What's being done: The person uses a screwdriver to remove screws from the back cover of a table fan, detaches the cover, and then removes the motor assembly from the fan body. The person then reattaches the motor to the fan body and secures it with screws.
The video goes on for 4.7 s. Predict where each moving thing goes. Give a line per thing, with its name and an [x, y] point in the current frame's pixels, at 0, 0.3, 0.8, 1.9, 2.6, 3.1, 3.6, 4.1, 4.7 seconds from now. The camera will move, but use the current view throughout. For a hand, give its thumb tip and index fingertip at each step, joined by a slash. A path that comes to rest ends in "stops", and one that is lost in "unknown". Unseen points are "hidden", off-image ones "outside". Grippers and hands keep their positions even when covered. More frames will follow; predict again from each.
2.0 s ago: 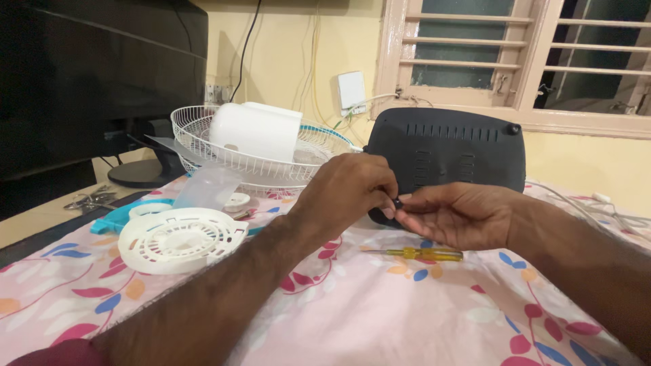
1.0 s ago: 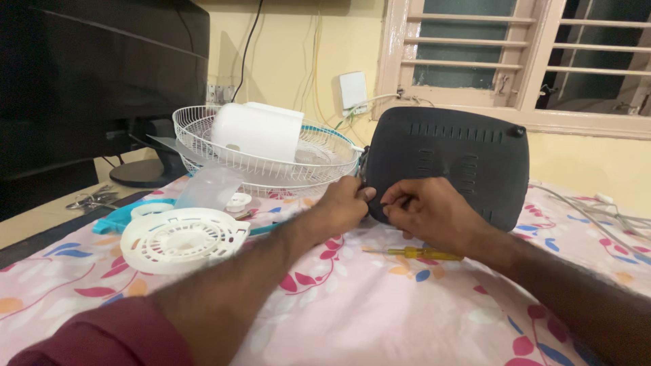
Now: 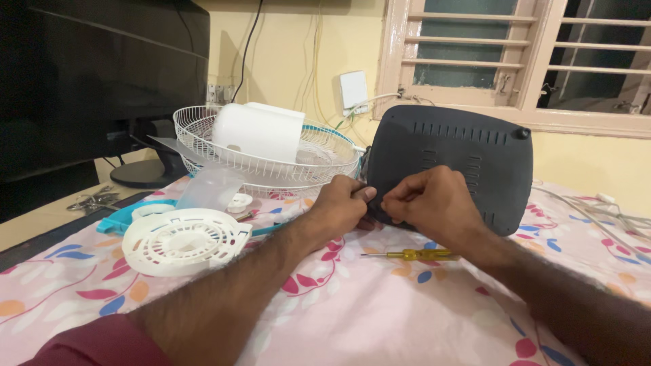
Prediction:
yellow screwdriver: [417, 254] [417, 254] [417, 254] [417, 254] [412, 216] [409, 220] [403, 219] stops
left hand: [374, 189]/[376, 204] [375, 198]/[378, 201] [375, 204]/[375, 199] [372, 208]/[373, 194] [369, 200]/[370, 182] stops
right hand: [391, 205]/[391, 199] [387, 207]/[386, 207] [383, 207]/[388, 206] [405, 213]/[401, 209] [423, 228]/[427, 225] [406, 226]/[418, 228] [403, 224]/[415, 227] [403, 224]/[415, 227] [392, 224]/[411, 222]

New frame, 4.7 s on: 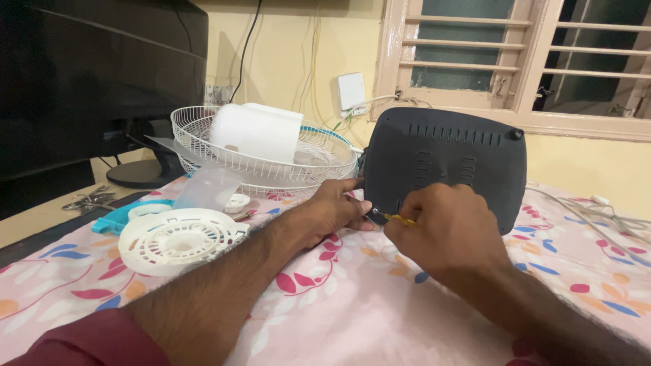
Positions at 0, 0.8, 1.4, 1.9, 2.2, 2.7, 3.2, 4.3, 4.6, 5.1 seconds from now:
black fan base: [445, 169] [445, 170] [446, 170] [458, 174] stops
yellow screwdriver: [400, 219] [394, 227] [398, 223] [429, 228] [422, 230] [412, 228] [416, 231] [421, 225] [417, 225] [420, 229]
left hand: [371, 205]/[370, 184] [379, 196]/[374, 192] [378, 196]/[371, 191] [400, 187]/[386, 188] [400, 190]/[390, 198] [399, 189]/[390, 199] [398, 189]/[393, 204] [402, 189]/[392, 206] stops
right hand: [390, 225]/[408, 224] [390, 232]/[414, 222] [392, 233]/[422, 226] [427, 231]/[439, 236] [433, 221]/[451, 242] [414, 243]/[432, 244] [414, 235]/[443, 257] [418, 225]/[436, 230] [421, 215]/[435, 231] [424, 233]/[432, 232]

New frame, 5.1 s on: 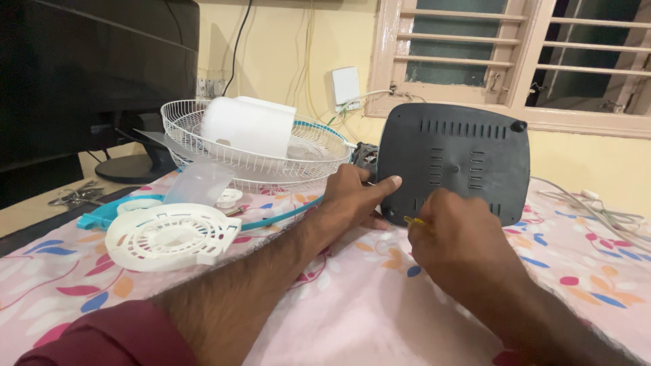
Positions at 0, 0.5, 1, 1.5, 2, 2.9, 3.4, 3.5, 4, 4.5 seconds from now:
yellow screwdriver: [416, 222] [405, 215] [401, 215] [404, 215] [412, 219] [405, 218] [410, 216] [412, 220] [414, 219] [384, 216]
right hand: [420, 226]/[428, 225] [407, 202]/[424, 214] [403, 217]/[422, 232] [411, 211]/[418, 237] [416, 229]/[427, 221] [407, 213]/[417, 218] [404, 221]/[413, 215] [400, 223]/[415, 222] [396, 217]/[410, 216] [396, 220]/[408, 223]

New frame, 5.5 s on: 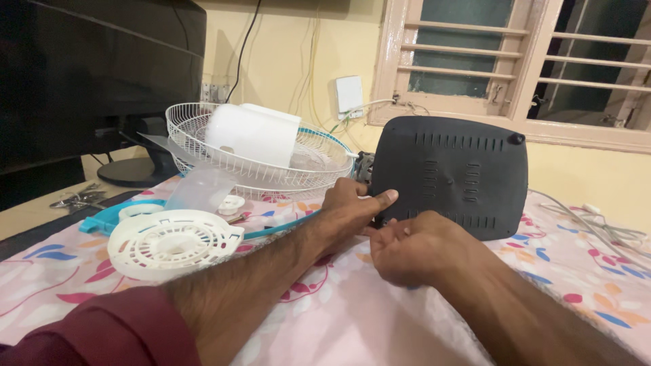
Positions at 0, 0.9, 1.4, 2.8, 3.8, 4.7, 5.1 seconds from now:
yellow screwdriver: [388, 225] [401, 231] [397, 230] [387, 233] [543, 148] [430, 230] [412, 234]
left hand: [392, 195]/[376, 210] [394, 189]/[389, 203] [392, 189]/[388, 204] [391, 193]/[385, 212] [376, 191]/[365, 198] [314, 175]/[313, 172] [268, 189]/[269, 188]
right hand: [406, 232]/[409, 230] [400, 233]/[412, 242] [400, 231]/[414, 241] [395, 231]/[402, 245] [519, 153]/[522, 160] [412, 242]/[424, 238] [393, 243]/[378, 209]

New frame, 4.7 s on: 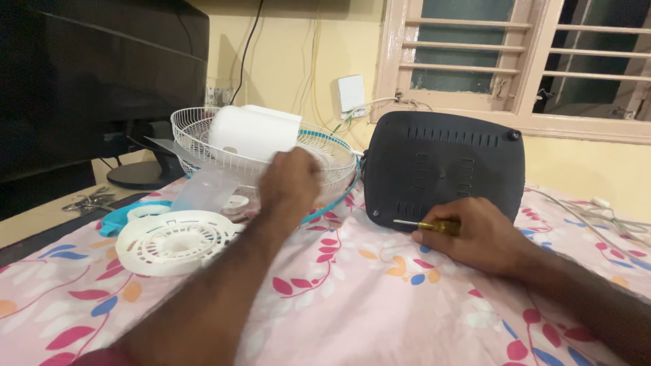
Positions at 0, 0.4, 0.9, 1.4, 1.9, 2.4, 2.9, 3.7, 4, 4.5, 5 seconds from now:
yellow screwdriver: [432, 227] [413, 230] [419, 235] [426, 234] [460, 249] [477, 255] [496, 261] hidden hidden hidden hidden
black rubber foot: hidden hidden [268, 230] [273, 215] [278, 202] hidden hidden [381, 200] [383, 189] [385, 185] [386, 194]
left hand: [315, 175]/[314, 171] [270, 190]/[270, 189] [261, 200]/[260, 191] [249, 228]/[279, 225] [278, 198]/[279, 198] [262, 235]/[278, 231] [311, 189]/[295, 195] [375, 186]/[376, 179] [377, 188]/[376, 180] [370, 187]/[375, 176] [380, 198]/[383, 187]
right hand: [415, 239]/[426, 235] [395, 241]/[380, 207] [398, 244]/[395, 231] [427, 240]/[426, 234] [437, 233]/[441, 232] [436, 224]/[441, 224] [422, 161]/[399, 171] [413, 186]/[392, 198] [409, 184]/[397, 184] [409, 177]/[398, 179] [394, 195]/[390, 195]

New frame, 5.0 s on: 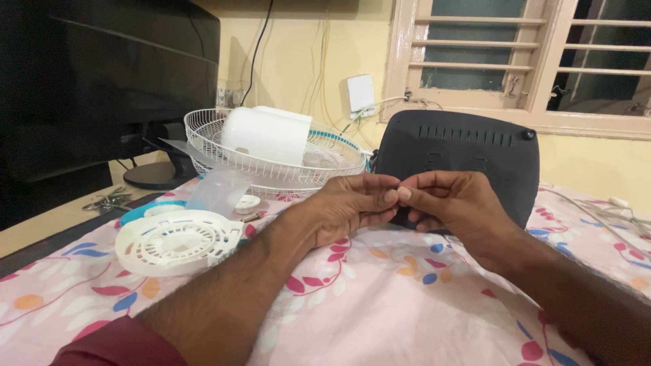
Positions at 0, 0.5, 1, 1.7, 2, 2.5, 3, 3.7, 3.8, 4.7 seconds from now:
left hand: [391, 197]/[394, 186] [389, 200]/[401, 187] [392, 200]/[401, 191] [394, 200]/[402, 195] [394, 203]/[403, 196] [391, 200]/[406, 195] [396, 193]/[404, 198] [394, 192]/[407, 193] [392, 191]/[405, 193] [394, 185]/[408, 200]
right hand: [405, 195]/[401, 194] [404, 194]/[404, 193] [406, 201]/[411, 201] [404, 204]/[414, 208] [403, 205]/[412, 212] [406, 199]/[412, 197] [416, 191]/[408, 192] [408, 201]/[400, 190] [410, 198]/[398, 191] [413, 192]/[404, 183]

